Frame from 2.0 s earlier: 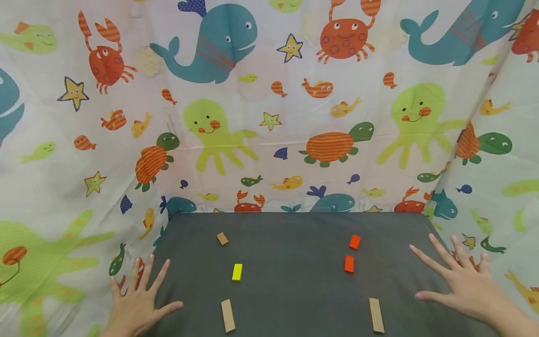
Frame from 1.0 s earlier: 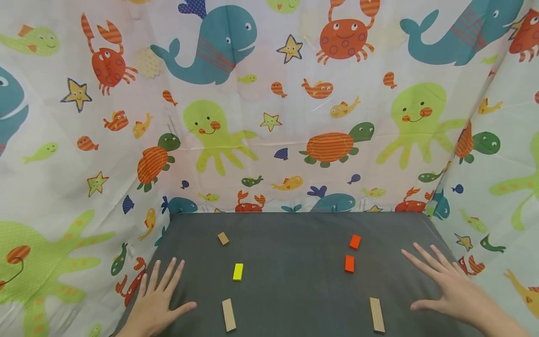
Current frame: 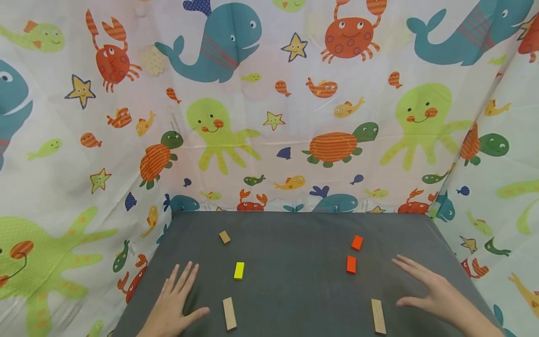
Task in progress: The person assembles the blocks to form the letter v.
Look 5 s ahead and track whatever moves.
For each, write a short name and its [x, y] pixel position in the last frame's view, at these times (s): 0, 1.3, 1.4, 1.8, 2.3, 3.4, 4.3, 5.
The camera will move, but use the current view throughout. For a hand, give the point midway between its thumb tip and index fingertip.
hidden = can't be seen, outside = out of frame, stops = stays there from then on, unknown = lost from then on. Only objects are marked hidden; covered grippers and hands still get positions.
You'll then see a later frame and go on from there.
left hand: [208, 283] [223, 293] [224, 294] [233, 301] [238, 309] [238, 310] [241, 308] [243, 305]
right hand: [392, 280] [381, 298] [380, 301] [378, 309] [374, 313] stops

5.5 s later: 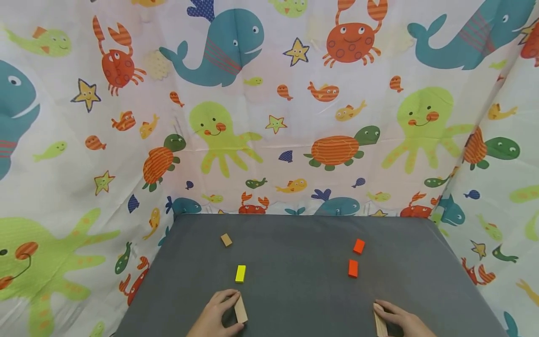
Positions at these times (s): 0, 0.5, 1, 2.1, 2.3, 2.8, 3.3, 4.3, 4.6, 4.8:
long wooden block: [241, 309] [246, 306] [251, 303] [262, 299] [264, 299] [270, 298] [278, 298] [286, 296] stops
left hand: [247, 306] [252, 304] [256, 301] [266, 296] [269, 296] [275, 295] [282, 294] [291, 294] stops

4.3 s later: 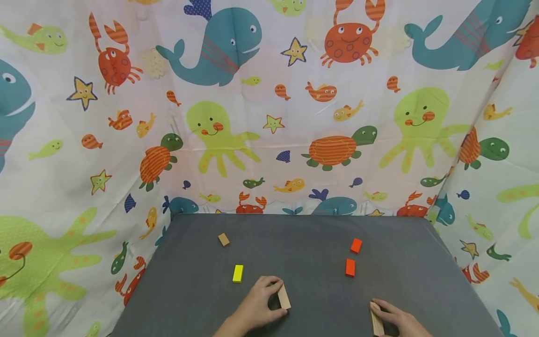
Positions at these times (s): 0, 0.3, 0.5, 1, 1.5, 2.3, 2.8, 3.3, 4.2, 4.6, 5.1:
long wooden block: [377, 322] [377, 321] [377, 322] [377, 322] [377, 322] [377, 318] [375, 311] [372, 305] [360, 300] [355, 297] [348, 295]
right hand: [371, 318] [371, 320] [371, 320] [372, 320] [372, 320] [373, 314] [371, 307] [367, 304] [356, 299] [351, 296] [344, 294]

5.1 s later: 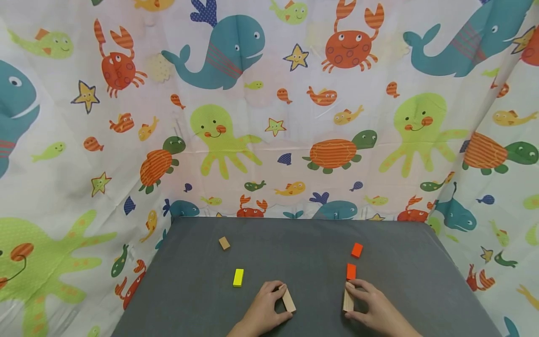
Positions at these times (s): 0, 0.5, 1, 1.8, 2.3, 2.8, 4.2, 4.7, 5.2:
long wooden block: [349, 299] [344, 297] [339, 295] [330, 290] [325, 288] [323, 288] [306, 293] [303, 297] [302, 298]
right hand: [345, 298] [340, 296] [336, 293] [327, 287] [323, 285] [321, 285] [305, 291] [302, 296] [301, 297]

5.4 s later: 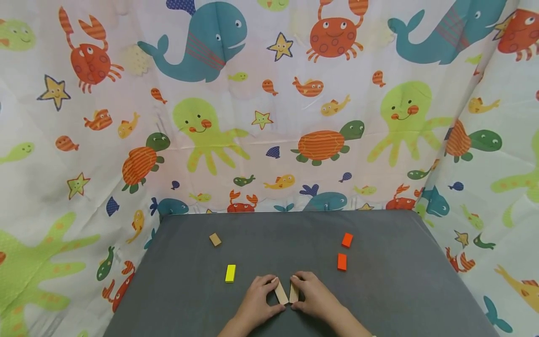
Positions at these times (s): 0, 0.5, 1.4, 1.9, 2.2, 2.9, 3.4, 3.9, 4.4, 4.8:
left hand: [285, 291] [285, 290] [292, 302] [296, 306] [299, 311] stops
right hand: [292, 291] [292, 291] [293, 292] [293, 291] [293, 290] [292, 292] [293, 287] [296, 281] [301, 275] [304, 272]

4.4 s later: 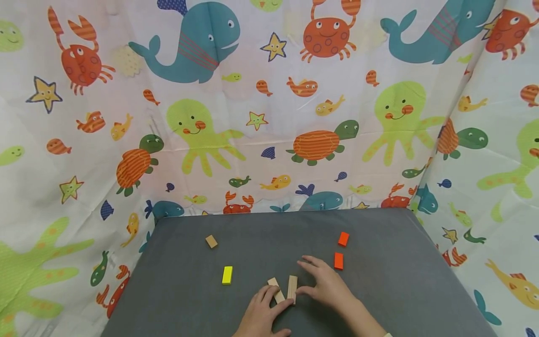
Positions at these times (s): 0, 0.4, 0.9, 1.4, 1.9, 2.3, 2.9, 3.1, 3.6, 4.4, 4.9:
right hand: [298, 275] [300, 271] [306, 266] [310, 264] [312, 261] [315, 259] [320, 258] [322, 257] [328, 256] [335, 260] [337, 260]

